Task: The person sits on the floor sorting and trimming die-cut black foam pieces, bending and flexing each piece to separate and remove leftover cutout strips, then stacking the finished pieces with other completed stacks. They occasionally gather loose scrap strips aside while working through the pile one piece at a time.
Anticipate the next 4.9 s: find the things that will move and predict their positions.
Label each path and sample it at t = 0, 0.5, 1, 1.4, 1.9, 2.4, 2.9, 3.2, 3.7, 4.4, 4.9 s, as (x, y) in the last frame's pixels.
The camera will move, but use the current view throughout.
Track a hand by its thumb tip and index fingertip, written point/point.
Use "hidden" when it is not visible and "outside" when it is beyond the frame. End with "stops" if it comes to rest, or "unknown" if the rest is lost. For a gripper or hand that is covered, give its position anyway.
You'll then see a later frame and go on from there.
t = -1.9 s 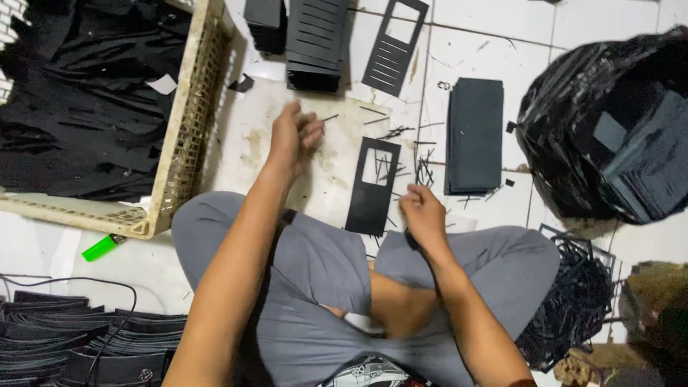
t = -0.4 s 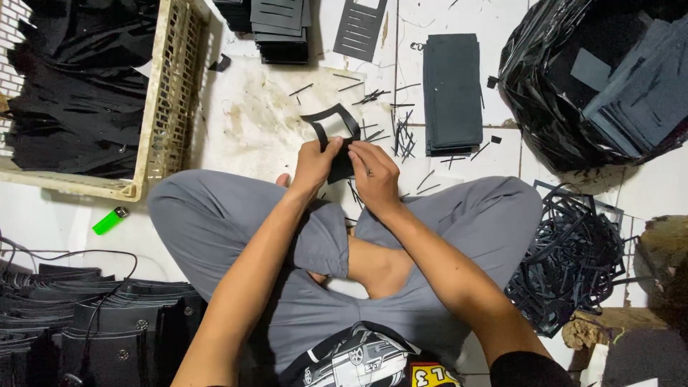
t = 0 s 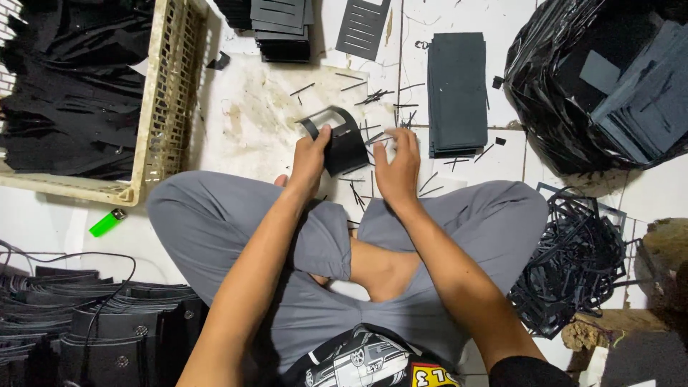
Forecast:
black slotted foam piece with window: (342, 138) (354, 139) (355, 137) (348, 139) (348, 138) (354, 134) (347, 143) (348, 143) (350, 136) (348, 152) (347, 147)
left hand: (326, 127)/(333, 137) (343, 132)/(347, 146) (347, 136)/(345, 150) (353, 140)/(351, 149) (353, 135)/(353, 145) (346, 133)/(347, 145) (348, 140)/(346, 151) (346, 137)/(346, 150) (350, 134)/(350, 137) (344, 141)/(348, 148) (353, 136)/(348, 144)
right hand: (376, 143)/(383, 135) (366, 143)/(365, 142) (350, 152)/(359, 140) (350, 154)/(354, 144) (365, 143)/(360, 141) (352, 149)/(353, 141) (348, 154)/(351, 151) (351, 152)/(354, 152) (362, 145)/(375, 128) (347, 161)/(349, 158) (357, 150)/(355, 150)

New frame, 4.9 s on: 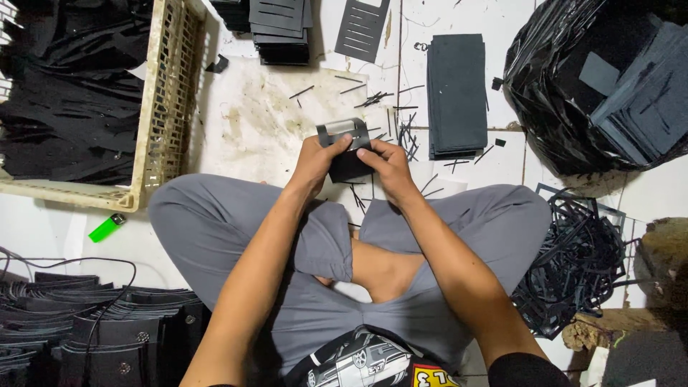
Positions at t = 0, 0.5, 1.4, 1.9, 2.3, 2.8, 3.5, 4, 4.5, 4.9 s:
black slotted foam piece with window: (347, 148) (346, 148) (345, 147) (344, 149) (348, 152) (341, 149) (348, 162) stops
left hand: (353, 138)/(349, 146) (359, 144)/(351, 149) (356, 140)/(348, 148) (352, 140)/(348, 149) (349, 134)/(345, 141) (350, 137)/(347, 144) (340, 140)/(340, 141) (360, 153)/(349, 156) (354, 148)/(349, 155) (366, 150)/(353, 156)
right hand: (357, 151)/(356, 151) (354, 153)/(354, 155) (357, 156)/(354, 150) (352, 159)/(351, 155) (358, 151)/(356, 147) (347, 154)/(351, 155) (380, 154)/(372, 163) (358, 166)/(360, 164) (356, 168)/(358, 166) (362, 158)/(361, 159)

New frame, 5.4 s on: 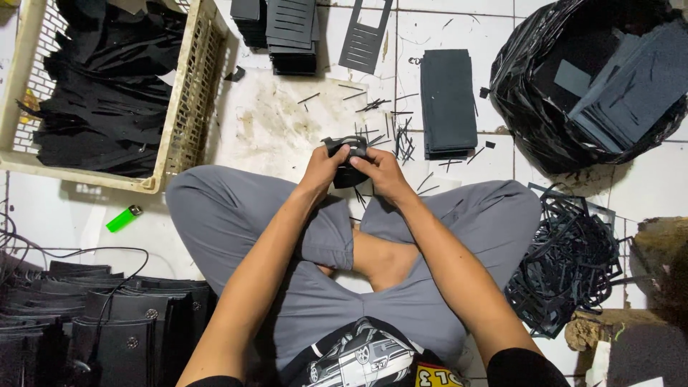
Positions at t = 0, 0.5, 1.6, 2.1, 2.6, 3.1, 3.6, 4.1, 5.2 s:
black slotted foam piece with window: (348, 159) (350, 155) (358, 140) (359, 143) (355, 141) (364, 142) (353, 147) stops
left hand: (348, 145)/(351, 156) (348, 145)/(351, 154) (354, 145)/(355, 143) (350, 148)/(353, 151) (340, 142)/(347, 146) (351, 146)/(352, 149) (348, 145)/(350, 153) (364, 148)/(355, 154) (343, 135)/(351, 147)
right hand: (352, 163)/(350, 160) (351, 162)/(350, 159) (367, 147)/(387, 120) (365, 142)/(364, 145) (400, 136)/(397, 135) (368, 150)/(368, 152) (354, 161)/(356, 161) (362, 151)/(360, 152) (367, 149)/(363, 141)

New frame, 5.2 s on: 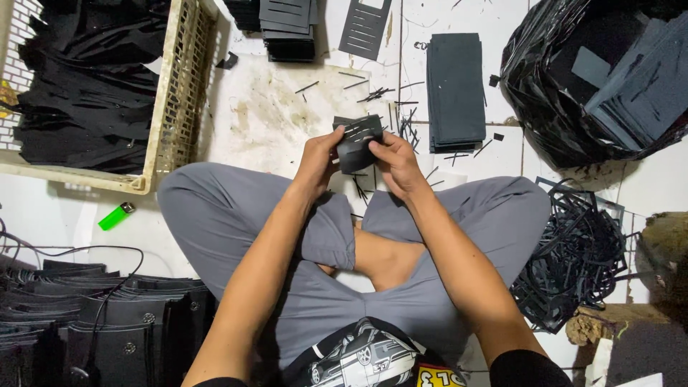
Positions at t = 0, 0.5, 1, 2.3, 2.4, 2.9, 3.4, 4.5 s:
black slotted foam piece with window: (358, 140) (355, 130) (358, 139) (360, 117) (359, 117) (358, 121) (357, 124) (364, 125)
left hand: (343, 126)/(351, 138) (342, 133)/(348, 141) (338, 130)/(344, 146) (356, 126)/(357, 130) (350, 128)/(356, 129) (346, 128)/(330, 119) (365, 139)/(363, 134) (360, 125)/(357, 131)
right hand: (369, 143)/(365, 133) (357, 145)/(357, 134) (380, 129)/(377, 129) (362, 132)/(368, 146) (357, 136)/(364, 146) (365, 135)/(365, 141) (369, 140)/(367, 143) (388, 118)/(380, 118)

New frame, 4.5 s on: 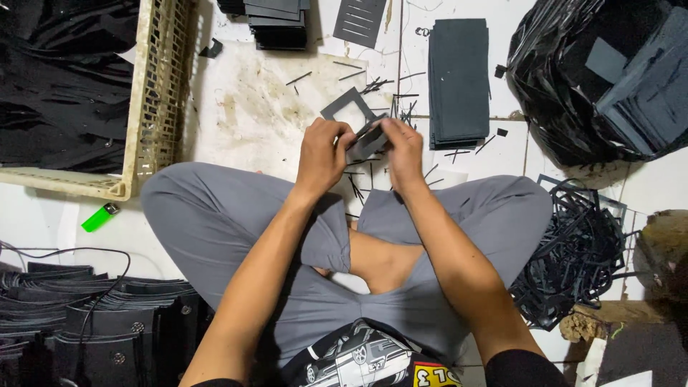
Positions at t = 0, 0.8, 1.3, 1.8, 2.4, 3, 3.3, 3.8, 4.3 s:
black slotted foam piece with window: (360, 130) (360, 135) (355, 142) (356, 138) (352, 140) (355, 144) (355, 140) (374, 131) (359, 158)
left hand: (356, 132)/(353, 137) (361, 155)/(357, 149) (353, 146)/(356, 151) (355, 148)/(354, 151) (352, 146)/(355, 148) (350, 139)/(353, 140) (361, 149)/(358, 150) (353, 145)/(353, 182) (343, 145)/(351, 134)
right hand: (386, 122)/(377, 122) (368, 149)/(369, 144) (362, 149)/(360, 151) (364, 141)/(365, 147) (359, 148)/(356, 151) (365, 146)/(359, 147) (370, 141)/(365, 145) (405, 132)/(402, 139) (389, 141)/(373, 140)

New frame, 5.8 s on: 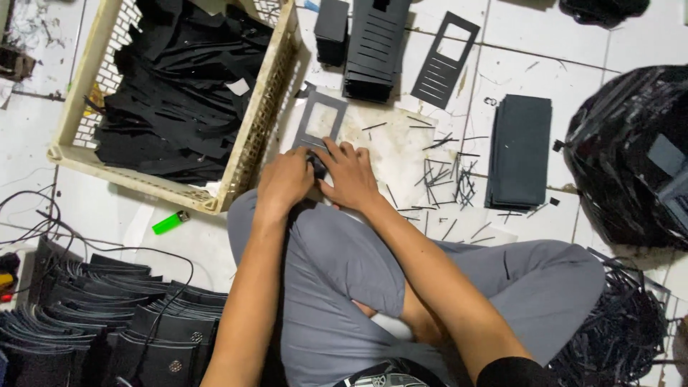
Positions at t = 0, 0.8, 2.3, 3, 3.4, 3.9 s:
black die-cut foam piece: (520, 149) (520, 149) (525, 149) (495, 175) (419, 207) (414, 208)
left hand: (309, 164)/(304, 152) (473, 192)/(480, 191) (510, 210)/(529, 183) (500, 176)/(513, 172) (430, 180)/(434, 186) (426, 178)/(423, 186)
right hand: (321, 182)/(315, 149) (549, 203)/(544, 192) (558, 193)/(564, 177) (563, 206)/(553, 182) (455, 210)/(460, 192) (437, 204)/(445, 202)

